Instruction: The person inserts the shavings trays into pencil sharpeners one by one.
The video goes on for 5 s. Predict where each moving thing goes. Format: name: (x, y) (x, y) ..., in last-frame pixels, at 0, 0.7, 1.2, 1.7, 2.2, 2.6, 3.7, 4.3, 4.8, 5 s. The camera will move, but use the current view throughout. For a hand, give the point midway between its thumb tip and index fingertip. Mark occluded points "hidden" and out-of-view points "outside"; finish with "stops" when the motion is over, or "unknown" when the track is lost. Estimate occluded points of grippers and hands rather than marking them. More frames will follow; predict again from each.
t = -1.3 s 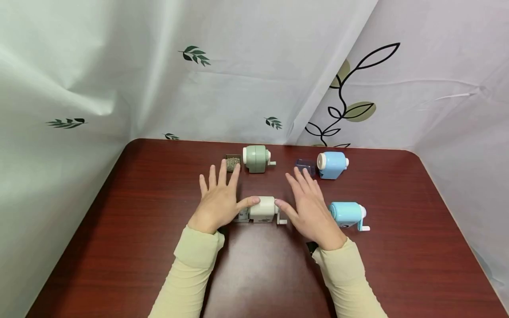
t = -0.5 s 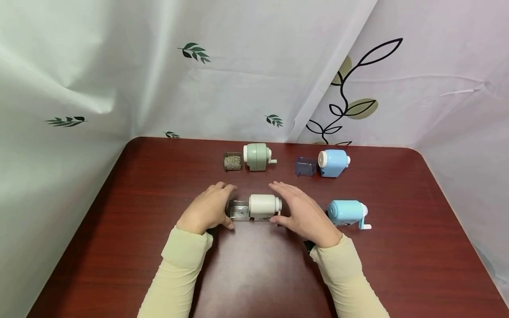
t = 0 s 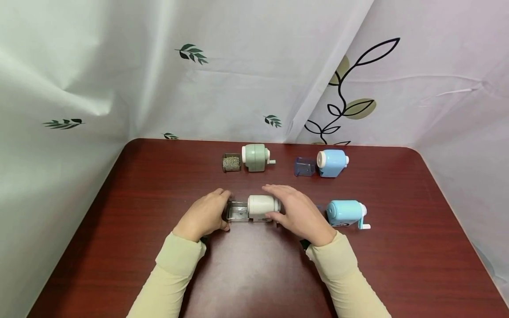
clear gray shavings tray: (238, 211) (239, 210) (240, 210) (243, 209) (246, 210) (246, 210) (248, 212) hidden hidden hidden
left hand: (226, 216) (227, 217) (231, 216) (237, 216) (243, 215) (244, 213) (248, 214) stops

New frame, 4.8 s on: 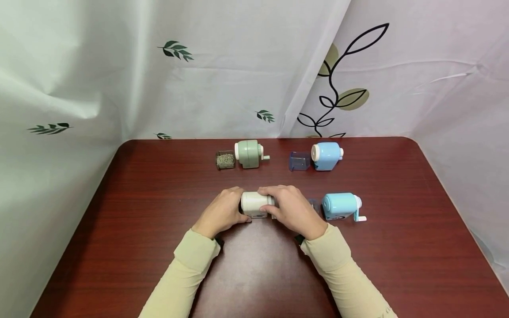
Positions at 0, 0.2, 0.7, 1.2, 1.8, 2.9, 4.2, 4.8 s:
translucent teal shavings tray: (313, 205) (313, 205) (313, 205) (313, 205) (316, 209) (314, 209) (320, 210) (323, 211)
left hand: (245, 212) (245, 212) (247, 203) (279, 201) (300, 195) (299, 209) (309, 209) (318, 214)
right hand: (255, 202) (255, 201) (289, 195) (330, 193) (335, 202) stops

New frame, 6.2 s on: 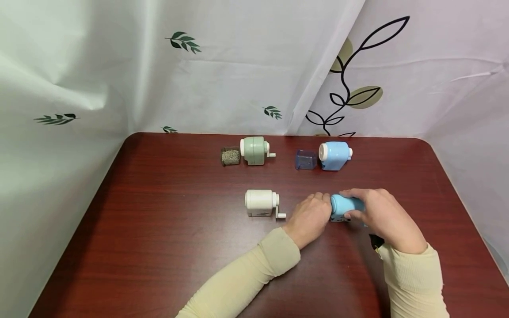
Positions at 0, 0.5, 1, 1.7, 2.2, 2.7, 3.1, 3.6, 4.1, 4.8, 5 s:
left hand: (325, 208) (327, 207) (329, 206) (332, 206) (334, 206) (335, 206) (334, 204) (327, 186) (248, 135) (217, 148) (219, 154)
right hand: (343, 208) (344, 208) (344, 208) (344, 208) (343, 208) (343, 207) (343, 208) (342, 206) (330, 188) (272, 147) (259, 142)

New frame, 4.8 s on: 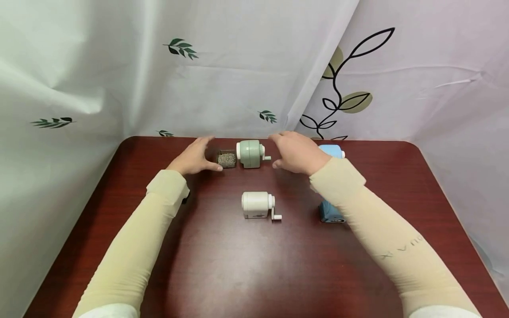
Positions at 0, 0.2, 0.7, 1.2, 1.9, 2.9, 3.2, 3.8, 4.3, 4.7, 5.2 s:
olive tray filled with shavings: (227, 159) (227, 159) (228, 159) (230, 158) (231, 159) (234, 159) (235, 159) (236, 160) (238, 160) (240, 160) hidden
left hand: (214, 151) (215, 157) (218, 158) (221, 158) (222, 159) (227, 159) (228, 159) (230, 159) (233, 159) (236, 159) (239, 160)
right hand: (268, 150) (255, 145) (245, 143) (240, 148) stops

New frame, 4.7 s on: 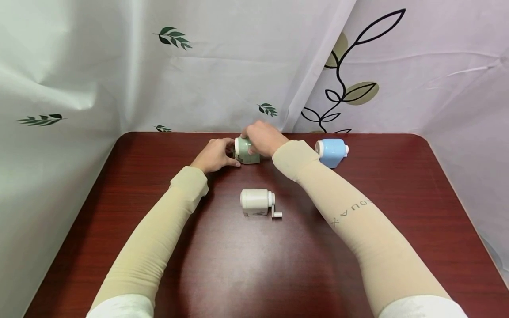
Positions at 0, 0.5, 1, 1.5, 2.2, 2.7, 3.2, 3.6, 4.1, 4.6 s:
left hand: (235, 155) (237, 156) (237, 156) (239, 155) (239, 152) (236, 149) (239, 121) (282, 129) (297, 156) (295, 161)
right hand: (241, 145) (241, 145) (241, 145) (241, 145) (241, 144) (258, 132) (305, 132) (324, 139) (332, 145) (330, 148)

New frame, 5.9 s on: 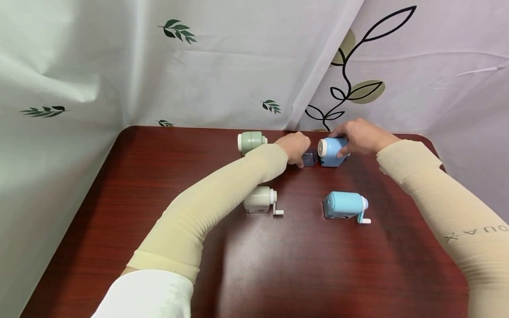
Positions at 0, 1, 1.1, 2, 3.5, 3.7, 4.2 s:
translucent dark blue shavings tray: (309, 158) (315, 158) (315, 158) (319, 158) hidden hidden hidden
left hand: (301, 160) (308, 159) (310, 158) (316, 158) (323, 149) stops

